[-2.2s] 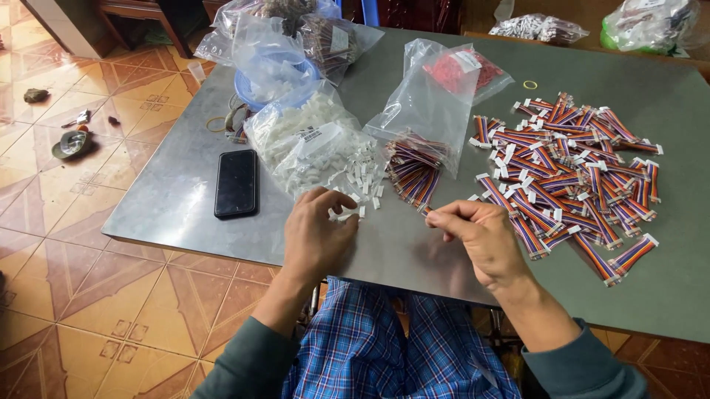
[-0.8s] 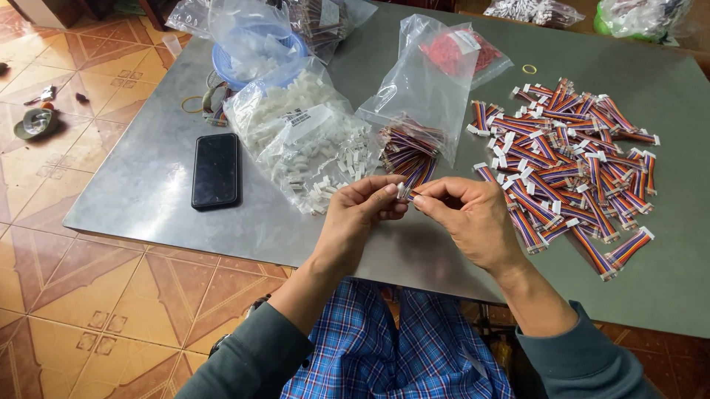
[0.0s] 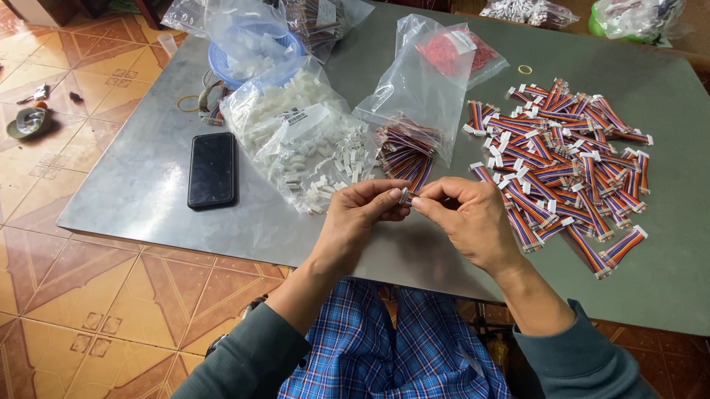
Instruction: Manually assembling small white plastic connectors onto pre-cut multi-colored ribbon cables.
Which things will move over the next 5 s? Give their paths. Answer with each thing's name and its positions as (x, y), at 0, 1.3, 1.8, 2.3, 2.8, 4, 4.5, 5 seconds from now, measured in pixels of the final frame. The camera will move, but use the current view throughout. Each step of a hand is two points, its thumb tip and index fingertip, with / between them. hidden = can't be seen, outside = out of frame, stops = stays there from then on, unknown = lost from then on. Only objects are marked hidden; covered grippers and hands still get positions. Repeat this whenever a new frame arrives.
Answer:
left hand: (399, 190)/(405, 182) (404, 208)/(411, 192) (399, 205)/(407, 190) stops
right hand: (417, 203)/(415, 207) (416, 213)/(425, 218) (415, 207)/(417, 208) (414, 203)/(417, 211) (410, 209)/(412, 215) (414, 206)/(416, 205) (412, 205)/(414, 207) (411, 206)/(412, 210)

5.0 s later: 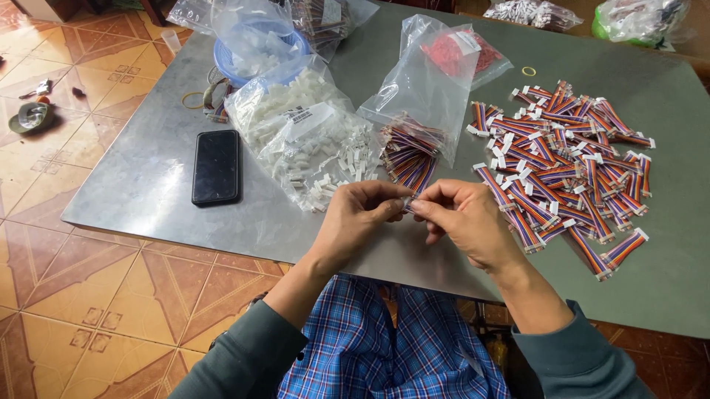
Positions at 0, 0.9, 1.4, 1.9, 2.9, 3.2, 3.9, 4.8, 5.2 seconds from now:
multi-colored ribbon cable: (413, 204) (410, 205) (412, 205) (409, 206) (410, 203) (410, 207) (410, 208) (446, 220) (480, 209)
small white plastic connector: (406, 203) (404, 205) (405, 205) (402, 204) (405, 199) (402, 202) (401, 204) (431, 209) (465, 191)
left hand: (401, 204)/(409, 191) (397, 208)/(406, 195) (399, 206)/(407, 194) (400, 193)/(404, 204) (403, 195)/(407, 207) (398, 196)/(400, 211) (397, 194)/(399, 212) (412, 204)/(405, 216) (411, 198)/(398, 188)
right hand: (412, 205)/(414, 209) (408, 210)/(407, 215) (407, 211)/(407, 212) (408, 206)/(406, 207) (406, 202)/(405, 209) (402, 213)/(404, 215) (401, 212)/(401, 223) (434, 220)/(436, 228) (460, 217)/(463, 204)

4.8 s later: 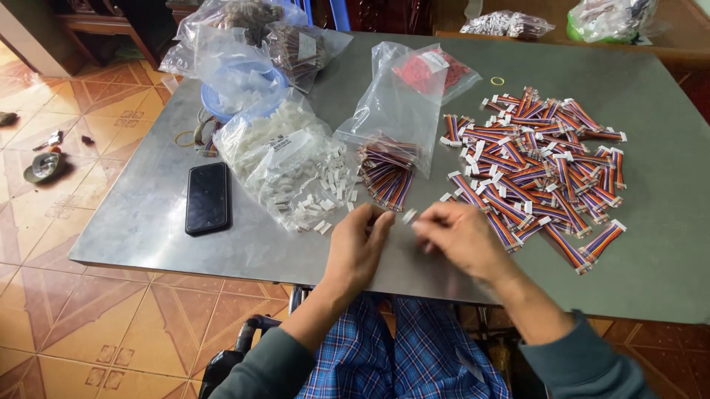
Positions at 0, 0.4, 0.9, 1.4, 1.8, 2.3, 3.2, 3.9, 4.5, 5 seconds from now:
multi-colored ribbon cable: (422, 225) (457, 212) (456, 212) (454, 211) (454, 211) (454, 211) (454, 211) (454, 211) (454, 211) hidden
small white plastic connector: (408, 216) (442, 197) stops
multi-colored ribbon cable: hidden hidden hidden (386, 215) (384, 220) (392, 230) (390, 262) (394, 255) (391, 227) (396, 220)
left hand: (390, 213)/(386, 225) (393, 208)/(381, 199) (368, 196)/(364, 198) (385, 243)/(375, 218) (387, 245)/(374, 212) (394, 257)/(383, 212) (385, 233)/(383, 234) (386, 229)/(382, 235) (367, 234)/(353, 216) (329, 224)/(329, 221)
right hand: (412, 226)/(416, 234) (441, 222)/(443, 209) (440, 222)/(443, 211) (377, 233)/(378, 232) (373, 235)/(375, 227) (383, 230)/(387, 227) (370, 249)/(378, 252) (381, 253)/(386, 259) (385, 229)/(386, 237) (390, 224)/(393, 229)

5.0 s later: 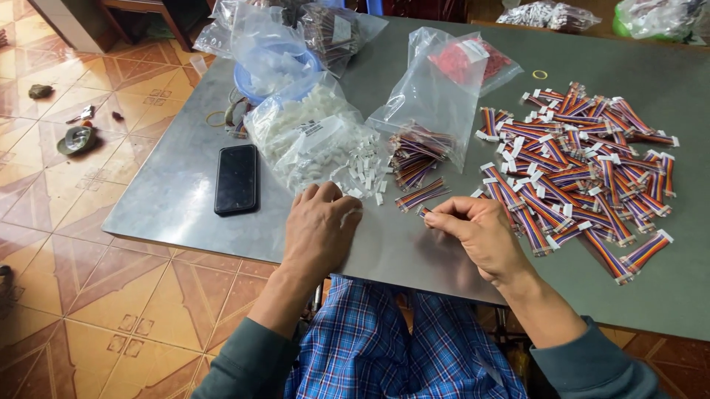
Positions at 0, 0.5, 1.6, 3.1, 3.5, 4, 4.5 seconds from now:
small white plastic connector: hidden (403, 208) (412, 212) (415, 218) stops
left hand: (358, 214)/(357, 210) (402, 211)/(400, 201) (409, 212)/(412, 201) (410, 223)/(415, 208) stops

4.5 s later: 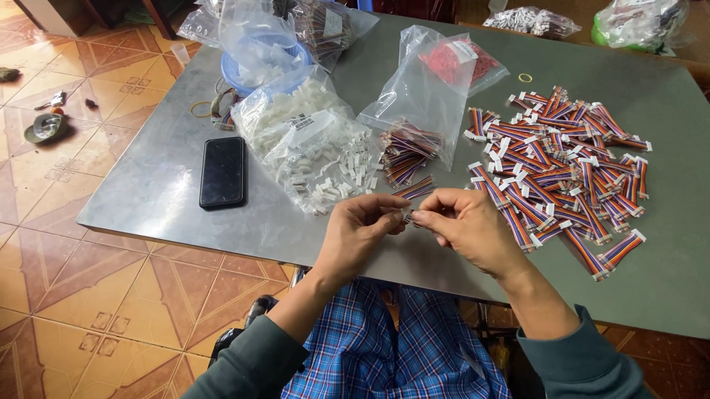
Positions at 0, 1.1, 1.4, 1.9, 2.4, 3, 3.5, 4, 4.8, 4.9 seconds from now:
multi-colored ribbon cable: (412, 217) (410, 218) (412, 218) (415, 217) (416, 218) (413, 211) (415, 216) (418, 215) (421, 218) (427, 220)
left hand: (400, 216)/(406, 201) (400, 216)/(404, 202) (400, 217)/(406, 202) (395, 215)/(402, 203) (394, 215)/(400, 202) (398, 200)/(403, 202) (406, 205)/(409, 215) (397, 200)/(398, 219) (400, 206)/(402, 223) (403, 210)/(405, 226)
right hand: (416, 217)/(416, 225) (414, 218)/(415, 216) (414, 213)/(414, 217) (406, 224)/(410, 229) (401, 228)/(408, 228) (403, 218)/(407, 222) (406, 213)/(404, 220) (400, 219)/(401, 223) (405, 220)/(401, 233) (411, 225)/(408, 236)

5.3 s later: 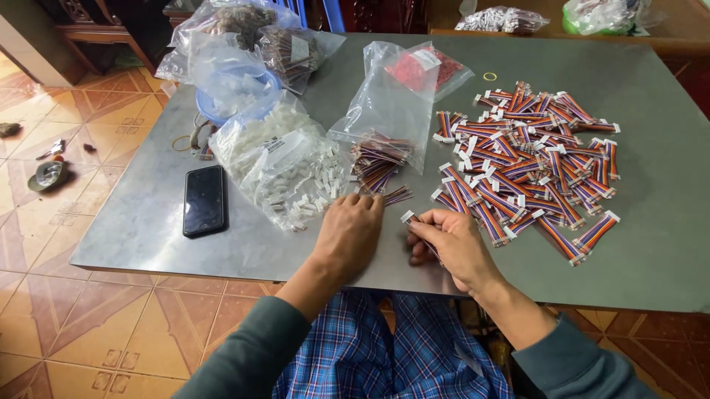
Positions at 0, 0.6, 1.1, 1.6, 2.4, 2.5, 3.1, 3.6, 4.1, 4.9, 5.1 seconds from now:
multi-colored ribbon cable: (423, 233) (421, 232) (441, 216) stops
small white plastic connector: (407, 217) (404, 216) (432, 202) stops
multi-colored ribbon cable: (392, 197) (378, 213) (385, 211) (387, 215) (387, 229) (392, 234) (387, 264) (392, 259) (398, 259) (388, 219) (387, 219)
left hand: (374, 217)/(380, 205) (359, 233)/(369, 220) (387, 235)/(372, 211) (387, 242)/(375, 205) (385, 256)/(375, 203) (390, 264)/(386, 213) (381, 234)/(381, 236) (382, 223)/(382, 227) (390, 233)/(382, 235) (363, 221)/(355, 213) (358, 211)/(343, 205)
right hand: (408, 224)/(409, 234) (405, 224)/(406, 229) (375, 231)/(374, 230) (371, 235)/(379, 235) (377, 222)/(381, 224) (381, 223)/(386, 226) (361, 254)/(377, 262) (372, 242)/(378, 250) (378, 251)/(387, 258) (388, 220)/(387, 227) (386, 221)/(388, 228)

